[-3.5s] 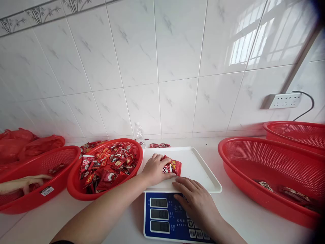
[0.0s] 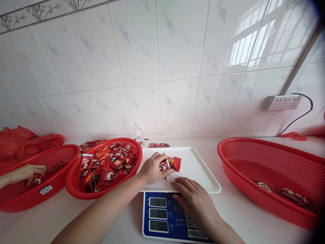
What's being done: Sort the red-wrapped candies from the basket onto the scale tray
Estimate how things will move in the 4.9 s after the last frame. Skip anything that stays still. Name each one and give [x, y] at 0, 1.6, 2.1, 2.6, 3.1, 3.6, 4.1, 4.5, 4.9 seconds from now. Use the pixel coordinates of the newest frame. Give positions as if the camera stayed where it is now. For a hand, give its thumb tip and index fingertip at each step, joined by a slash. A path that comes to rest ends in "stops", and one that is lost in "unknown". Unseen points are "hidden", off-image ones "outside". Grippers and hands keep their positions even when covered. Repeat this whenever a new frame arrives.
bunch of red-wrapped candies: [170, 164] [101, 129] [54, 165] hidden hidden hidden hidden hidden hidden
small orange-red candy: hidden hidden hidden hidden hidden [141, 141] [160, 161] stops
dark red packet with white logo: hidden hidden hidden hidden hidden [138, 144] [171, 168] stops
left hand: [173, 170]/[171, 160] [106, 129]/[102, 127] [68, 151]/[61, 153] [134, 171]/[138, 166] [129, 176]/[133, 172] [144, 144]/[146, 142] unknown

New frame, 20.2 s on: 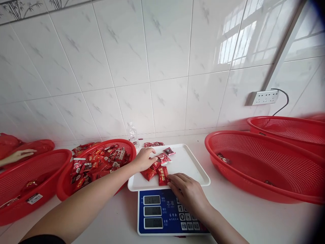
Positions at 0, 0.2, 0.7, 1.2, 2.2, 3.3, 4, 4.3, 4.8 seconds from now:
red packet with gold lettering: [163, 176] [163, 176] [163, 176] [163, 176] [163, 176] [163, 176] [155, 180] [152, 182] [159, 169]
small dark-wrapped candy: [169, 152] [169, 152] [171, 151] [163, 159] stops
crimson packet with white logo: [164, 159] [165, 158] [169, 147] [161, 151] [173, 175] [178, 174] [171, 186] [183, 175] [186, 171]
red candy with round emblem: hidden hidden hidden hidden hidden [153, 148] [167, 176] [174, 164] [176, 161]
left hand: [158, 157]/[158, 156] [167, 164]/[167, 157] [169, 151]/[170, 153] [164, 150]/[165, 151] unknown
right hand: [171, 181]/[166, 178] [171, 181]/[166, 179] [171, 181]/[166, 179] [172, 180]/[168, 172] [174, 179]/[171, 173] [176, 177]/[173, 171] [171, 189]/[166, 182] [178, 178]/[177, 173] [184, 171]/[181, 171]

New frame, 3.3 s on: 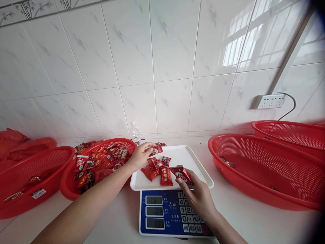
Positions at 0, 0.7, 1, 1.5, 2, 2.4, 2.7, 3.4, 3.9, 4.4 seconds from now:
red packet with gold lettering: [166, 176] [164, 178] [162, 180] [164, 169] [162, 167] stops
crimson packet with white logo: [181, 175] [175, 186] [187, 176] [190, 172] [188, 172] [184, 181] [170, 200] [162, 198] [151, 190] [142, 183]
large orange-red packet: [150, 171] hidden hidden hidden [151, 162] [146, 166] stops
red candy with yellow lettering: [154, 163] [154, 163] [159, 169] [156, 161] [151, 158] stops
red candy with round emblem: [156, 148] [171, 176] [177, 165] [179, 162] [178, 161] [175, 170] [163, 191] [171, 199] [166, 181] [164, 165]
left hand: [153, 149]/[157, 147] [166, 170]/[170, 165] [169, 178]/[166, 160] [158, 164]/[160, 156] [162, 173]/[163, 164] [156, 186]/[155, 169] [159, 198]/[168, 180] [164, 200]/[169, 191] unknown
right hand: [179, 177]/[176, 172] [174, 189]/[169, 182] [182, 179]/[180, 174] [188, 172]/[184, 172] [186, 173]/[183, 171] [181, 186]/[178, 179] [172, 208]/[167, 197] [169, 206]/[167, 198] [175, 187]/[172, 185] [165, 166]/[160, 161]

